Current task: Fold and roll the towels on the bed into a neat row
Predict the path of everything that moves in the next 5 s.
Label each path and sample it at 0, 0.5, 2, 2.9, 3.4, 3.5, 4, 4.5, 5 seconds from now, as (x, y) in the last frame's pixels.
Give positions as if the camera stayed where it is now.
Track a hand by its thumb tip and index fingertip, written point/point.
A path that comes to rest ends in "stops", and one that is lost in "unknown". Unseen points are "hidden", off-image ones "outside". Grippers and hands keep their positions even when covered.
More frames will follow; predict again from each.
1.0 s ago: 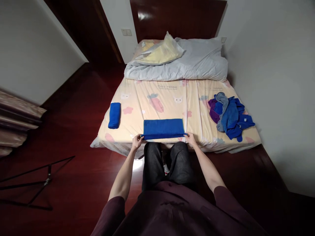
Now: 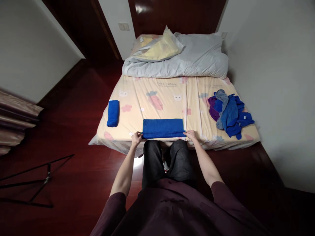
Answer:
left hand: (142, 134)/(142, 134) (147, 137)/(148, 133) (143, 130)/(143, 134) (144, 130)/(143, 131) (144, 134)/(142, 135) (144, 134)/(142, 136) (145, 134)/(144, 130) (146, 138)/(150, 131) (144, 138)/(148, 135)
right hand: (182, 132)/(185, 134) (179, 134)/(177, 131) (182, 127)/(183, 127) (183, 125)/(184, 127) (182, 132)/(185, 134) (182, 132)/(185, 134) (189, 132)/(189, 132) (179, 137)/(177, 132) (184, 136)/(181, 133)

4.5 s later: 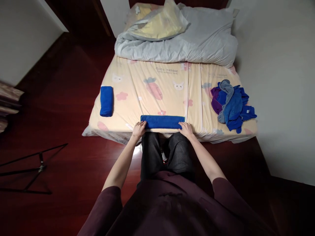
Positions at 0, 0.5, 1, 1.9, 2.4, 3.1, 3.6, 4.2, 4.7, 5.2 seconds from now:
blue towel with green trim: (163, 122) (163, 124) (163, 124) (162, 124) (163, 124) (170, 121) (151, 104) (107, 95) stops
left hand: (144, 130)/(148, 122) (143, 130)/(146, 127) (142, 124)/(141, 124) (140, 122)/(138, 120) (152, 124)/(151, 127) (154, 113)/(151, 110) (155, 119)/(148, 110) (115, 113)/(112, 109) stops
right hand: (179, 129)/(177, 124) (185, 129)/(181, 125) (182, 124)/(185, 126) (184, 125)/(184, 123) (175, 131)/(175, 123) (156, 120)/(160, 104) (134, 94)/(141, 93) (67, 79)/(81, 80) (71, 87)/(82, 85) (73, 87)/(84, 82)

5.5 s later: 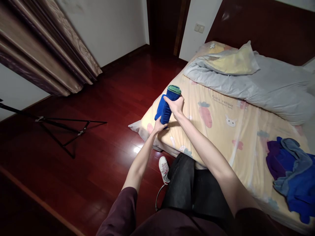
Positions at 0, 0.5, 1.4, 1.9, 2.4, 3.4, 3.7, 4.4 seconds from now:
blue towel with pink stain: (302, 182) (302, 182) (302, 182) (310, 187) outside outside outside outside
left hand: (168, 123)/(165, 117) (168, 128)/(170, 123) (184, 199)/(185, 189) unknown
right hand: (163, 95)/(172, 91) (174, 127)/(180, 120) (308, 204)/(310, 201) outside outside unknown

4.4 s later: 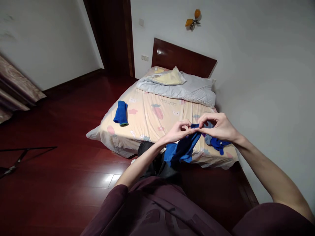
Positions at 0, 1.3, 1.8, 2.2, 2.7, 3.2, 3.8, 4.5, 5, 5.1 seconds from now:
blue towel with pink stain: (184, 146) (209, 124) (192, 128) (183, 123) (171, 132) (167, 135) (168, 109) (164, 124) stops
left hand: (198, 132)/(191, 132) (175, 132)/(172, 129) (142, 122)/(141, 120) (129, 102)/(131, 104) (117, 109)/(119, 112) (127, 106)/(126, 106) (132, 105)/(135, 105) (130, 129)/(132, 131) (142, 126)/(145, 123) (150, 124)/(152, 120)
right hand: (194, 132)/(200, 129) (265, 86)/(275, 81) (248, 105)/(255, 104) (242, 114)/(247, 114) (229, 140)/(227, 139) unknown

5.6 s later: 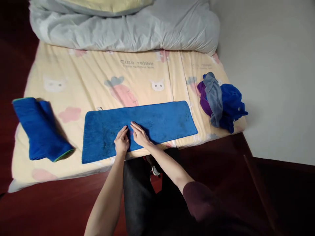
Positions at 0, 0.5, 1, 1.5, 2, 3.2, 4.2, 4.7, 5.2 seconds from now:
left hand: (126, 135)/(130, 128) (126, 135)/(130, 129) (128, 133)/(132, 127) (153, 125)/(157, 118) (101, 132)/(106, 125) (122, 115)/(122, 108) (104, 119)/(97, 112) (100, 119)/(92, 112) (101, 119)/(91, 112)
right hand: (135, 132)/(129, 122) (178, 122)/(174, 116) (185, 122)/(183, 115) (185, 122)/(183, 115) (185, 121)/(183, 115) (185, 122)/(183, 115) (185, 122)/(183, 115) (177, 120)/(176, 113) (169, 112)/(170, 105)

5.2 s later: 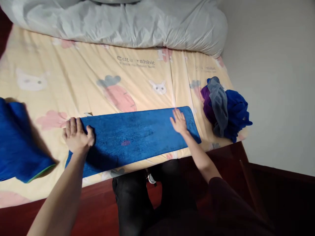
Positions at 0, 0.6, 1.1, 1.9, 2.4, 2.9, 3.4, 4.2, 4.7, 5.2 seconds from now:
blue towel with pink stain: (144, 135) (144, 135) (144, 135) (144, 135) (144, 135) (144, 135) (144, 135) (147, 135) (150, 136) (147, 145)
left hand: (91, 126)/(78, 118) (90, 127)/(78, 119) (102, 142)/(94, 131) (142, 199)/(136, 186) (151, 192)/(151, 186) (156, 170)/(155, 165) (154, 160)/(154, 155) (152, 158)/(153, 154) (153, 163)/(155, 161) (145, 178)/(147, 179)
right hand: (170, 119)/(172, 110) (188, 135)/(190, 125) (189, 136)/(192, 127) (190, 158)/(191, 147) (165, 178)/(161, 172) (164, 159)/(160, 159) (146, 116)/(145, 113) (144, 110)/(142, 109) (144, 106)/(141, 105) (148, 101)/(147, 99)

